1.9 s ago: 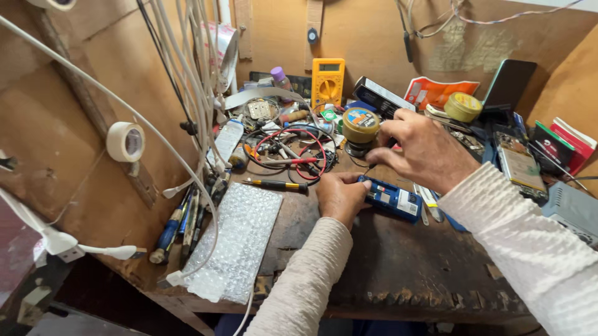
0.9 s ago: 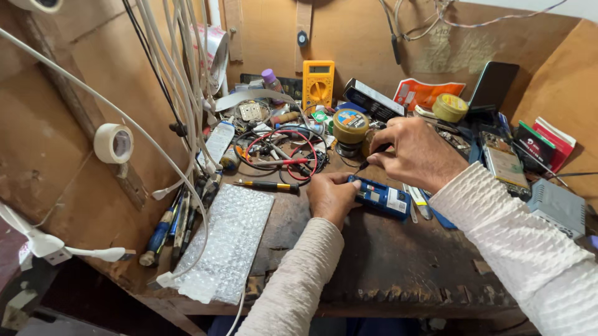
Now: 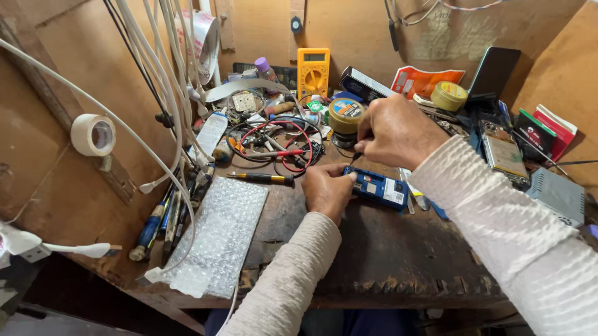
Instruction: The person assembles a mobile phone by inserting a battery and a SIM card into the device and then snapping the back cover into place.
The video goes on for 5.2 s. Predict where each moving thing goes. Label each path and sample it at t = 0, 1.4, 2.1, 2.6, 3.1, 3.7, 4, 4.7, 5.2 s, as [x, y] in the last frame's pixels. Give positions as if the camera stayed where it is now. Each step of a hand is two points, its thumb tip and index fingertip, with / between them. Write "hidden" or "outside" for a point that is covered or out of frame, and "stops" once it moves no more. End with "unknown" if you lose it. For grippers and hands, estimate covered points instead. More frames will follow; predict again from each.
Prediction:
blue keypad mobile phone: [377, 188] [338, 149] [354, 161] [353, 164] [351, 162] [351, 160] [354, 160] [349, 162] [351, 165]
small black screwdriver: [357, 156] [379, 172] [386, 189] stops
black phone battery: hidden [424, 161] [426, 167] [434, 137] [385, 159] [367, 155] [357, 169] [350, 177] [353, 169]
white and green toothbrush: hidden [460, 197] [460, 197] [460, 197] [460, 197] [460, 197] [460, 197] [460, 197] [450, 206]
left hand: [353, 175]/[349, 166] [319, 156]/[309, 150] [335, 152]/[354, 152] [341, 160]/[355, 149] [337, 160]/[349, 143] [340, 158]/[351, 142] [342, 158]/[354, 141] [342, 155]/[351, 145] [357, 188]/[353, 155]
right hand: [363, 150]/[359, 136] [388, 181]/[387, 173] [429, 183]/[431, 164] [443, 143]/[447, 142] [396, 160]/[384, 148] [371, 164]/[371, 153] [369, 169]/[365, 152] [375, 187]/[351, 159] [433, 178]/[442, 176]

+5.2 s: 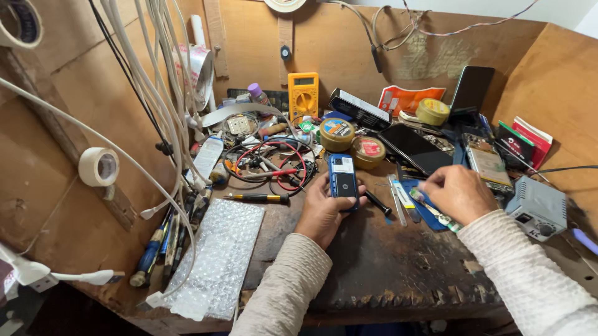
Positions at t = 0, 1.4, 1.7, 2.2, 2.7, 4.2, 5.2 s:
blue keypad mobile phone: [343, 180] [345, 184] [345, 185] [350, 189] [350, 192] [358, 185] [339, 181]
black phone battery: [345, 185] [348, 191] [348, 193] [355, 199] hidden hidden hidden
blue phone back cover: [427, 206] [427, 206] [425, 204] [433, 184] [358, 174] [358, 183] hidden
white and green toothbrush: [440, 216] [399, 196] stops
left hand: [350, 202]/[345, 171] [344, 183]/[346, 177] [346, 185]/[346, 177] [352, 188]/[349, 174] [340, 180]/[351, 166] [369, 196]/[362, 164] [347, 198]/[335, 170]
right hand: [423, 189]/[432, 186] [423, 196]/[435, 195] [414, 200]/[435, 196] [429, 180]/[444, 180] [359, 185]/[369, 161] [372, 166]/[369, 167] [371, 191]/[363, 192]

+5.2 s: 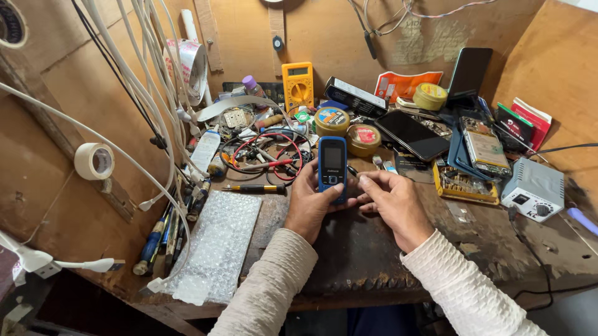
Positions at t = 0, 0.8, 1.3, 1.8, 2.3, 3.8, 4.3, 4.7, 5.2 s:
right hand: [364, 179]/[357, 180] [365, 186]/[361, 181] [361, 182]/[356, 180] [349, 185]/[346, 181] stops

